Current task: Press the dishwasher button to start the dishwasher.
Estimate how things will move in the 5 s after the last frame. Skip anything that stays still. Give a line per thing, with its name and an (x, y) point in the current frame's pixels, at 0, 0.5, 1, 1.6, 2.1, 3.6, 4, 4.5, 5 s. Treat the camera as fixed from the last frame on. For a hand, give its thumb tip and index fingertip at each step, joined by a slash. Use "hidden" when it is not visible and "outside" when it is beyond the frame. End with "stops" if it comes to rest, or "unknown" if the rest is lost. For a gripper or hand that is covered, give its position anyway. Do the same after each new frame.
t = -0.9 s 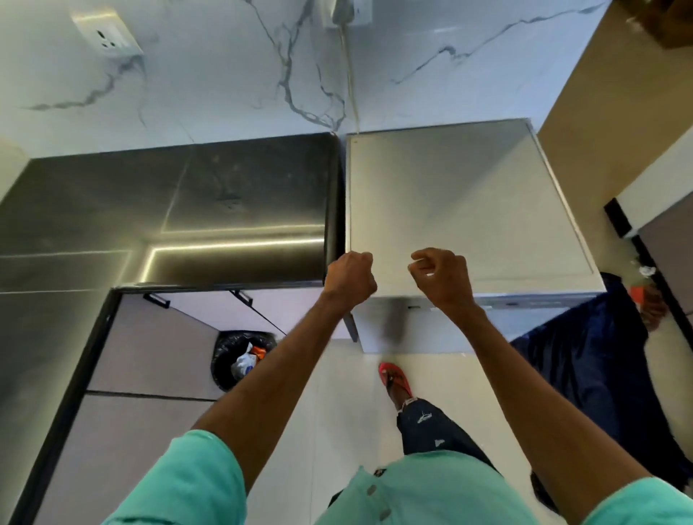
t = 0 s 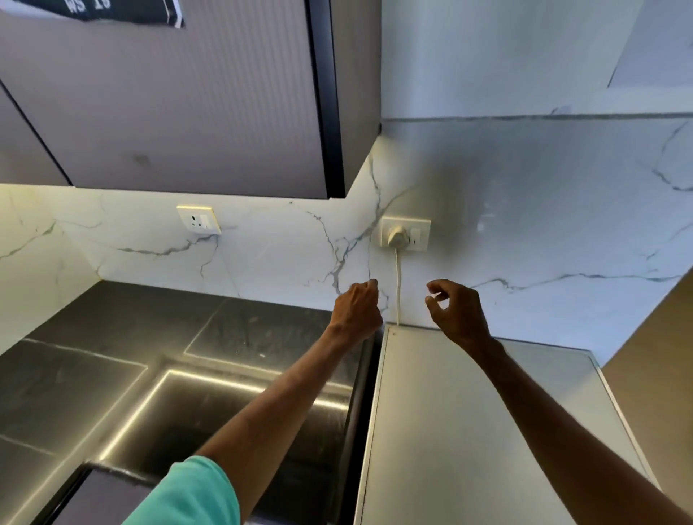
left hand: (364, 307)/(372, 292) (370, 265)/(369, 214) (364, 267)/(370, 219) (365, 257)/(372, 217) (358, 276)/(366, 264) outside outside outside outside
right hand: (427, 299)/(431, 286) (415, 300)/(420, 262) (406, 295)/(415, 292) (406, 295)/(415, 294) (415, 319)/(413, 313) outside outside outside outside

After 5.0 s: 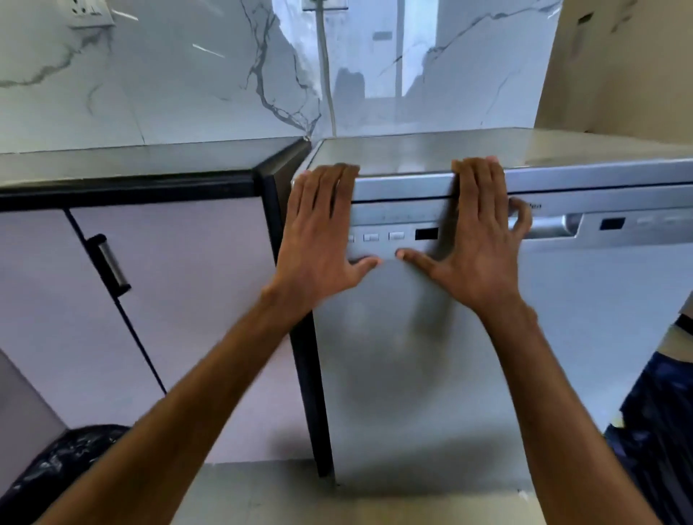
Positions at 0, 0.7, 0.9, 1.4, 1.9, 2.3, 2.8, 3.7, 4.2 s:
left hand: (383, 258)/(350, 170) (354, 245)/(334, 169) (349, 238)/(334, 168) (350, 242)/(337, 174) (356, 243)/(333, 172) stops
right hand: (403, 244)/(469, 165) (403, 253)/(470, 166) (408, 254)/(470, 166) (423, 252)/(471, 164) (443, 250)/(473, 165) (441, 250)/(474, 165) (441, 250)/(473, 166) stops

